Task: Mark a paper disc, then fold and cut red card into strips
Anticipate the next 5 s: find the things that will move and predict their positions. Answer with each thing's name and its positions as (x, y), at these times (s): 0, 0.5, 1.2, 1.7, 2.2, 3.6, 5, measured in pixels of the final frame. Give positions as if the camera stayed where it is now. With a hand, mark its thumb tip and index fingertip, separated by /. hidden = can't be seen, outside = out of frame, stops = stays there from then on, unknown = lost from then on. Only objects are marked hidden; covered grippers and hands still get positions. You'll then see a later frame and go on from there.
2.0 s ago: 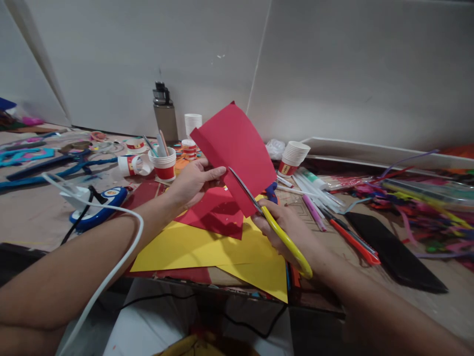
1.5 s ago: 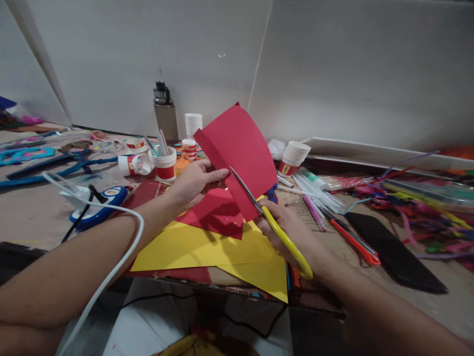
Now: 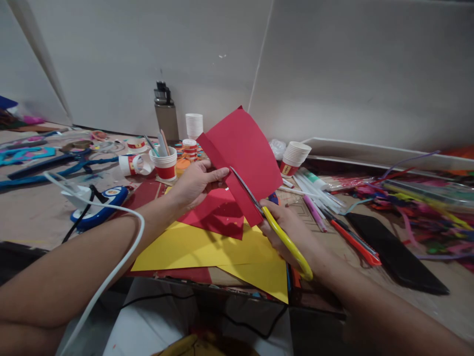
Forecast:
red card sheet: (242, 156) (244, 164) (242, 161) (241, 161) (239, 161) (238, 160) (229, 151)
scissors with yellow and red handles: (267, 215) (268, 215) (267, 213) (267, 213) hidden (265, 213) (247, 197)
left hand: (229, 170)/(230, 167) (227, 165)/(226, 167) (230, 168)/(229, 167) (229, 168)/(229, 167) (230, 168)/(230, 167) (226, 164)/(227, 161) (216, 154)/(216, 152)

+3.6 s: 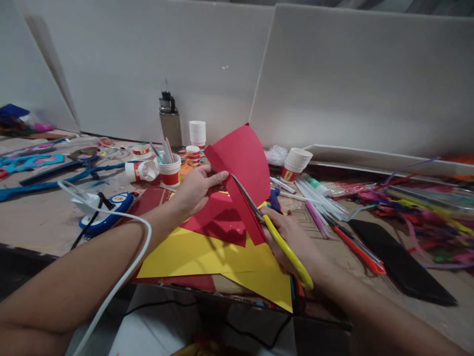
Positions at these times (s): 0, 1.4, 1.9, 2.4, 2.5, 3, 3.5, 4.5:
red card sheet: (241, 168) (232, 160) (232, 159) (235, 163) (235, 163) (235, 168) stops
scissors with yellow and red handles: (267, 221) (250, 204) (253, 201) (253, 203) (252, 204) stops
left hand: (230, 173)/(230, 169) (220, 163)/(219, 160) (224, 161)/(224, 161) (219, 161)/(215, 164) (218, 162)/(212, 165) (219, 166)/(212, 169) stops
right hand: (261, 230)/(260, 232) (248, 215)/(242, 213) (248, 212)/(241, 210) (248, 211)/(244, 212) (248, 213)/(245, 214) (246, 220)/(245, 216) (245, 215)/(242, 217) (242, 216)/(239, 217)

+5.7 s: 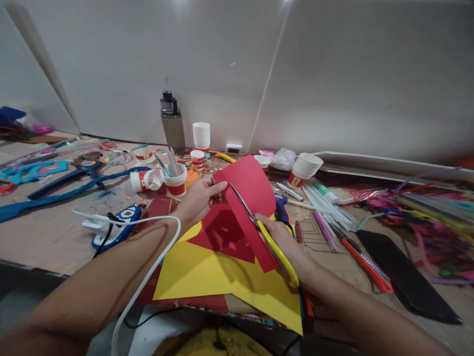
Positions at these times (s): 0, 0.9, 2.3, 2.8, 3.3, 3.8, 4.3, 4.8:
red card sheet: (249, 190) (250, 191) (253, 195) (254, 194) (254, 194) (256, 195) (257, 193) (258, 207)

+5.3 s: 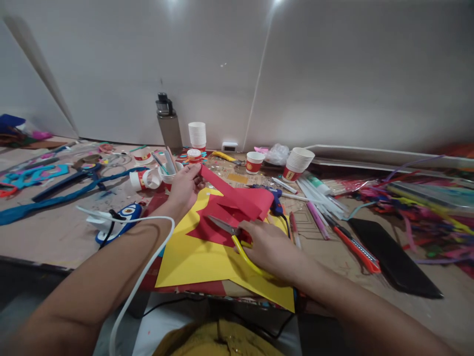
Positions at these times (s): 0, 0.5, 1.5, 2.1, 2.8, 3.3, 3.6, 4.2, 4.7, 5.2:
red card sheet: (252, 201) (252, 201) (252, 201) (233, 203) (242, 191) (271, 183) (275, 184) (248, 190) (251, 185) (249, 181)
narrow folded red card strip: (230, 194) (228, 189) (226, 194) (209, 217) (204, 227) stops
left hand: (203, 163)/(198, 168) (198, 160)/(194, 164) (217, 172)/(210, 178) (209, 190)/(204, 188) (220, 182)/(217, 182) (222, 191)/(220, 181) (231, 213)/(236, 194) (226, 183)/(227, 184) (219, 173)/(221, 171) (220, 175)/(219, 172)
right hand: (242, 243)/(238, 231) (238, 224)/(242, 226) (236, 217)/(241, 229) (246, 219)/(250, 209) (266, 192)/(265, 196) (290, 181)/(288, 180) (292, 181)/(290, 180) (277, 189)/(272, 188) (274, 188)/(272, 187) (272, 190)/(273, 186)

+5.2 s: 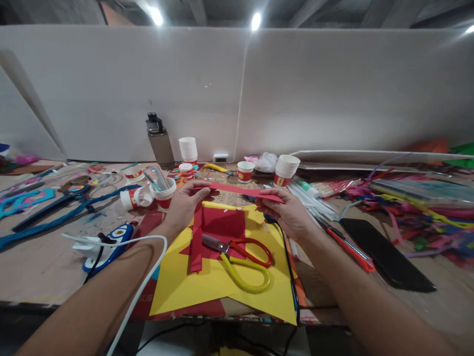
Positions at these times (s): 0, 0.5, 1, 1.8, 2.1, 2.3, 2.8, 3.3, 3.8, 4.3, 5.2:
right hand: (261, 198)/(262, 194) (264, 197)/(263, 189) (263, 200)/(264, 194) (272, 192)/(272, 188) (270, 192)/(270, 190) (264, 197)/(266, 193) (264, 196)/(267, 190) (264, 194)/(270, 196) stops

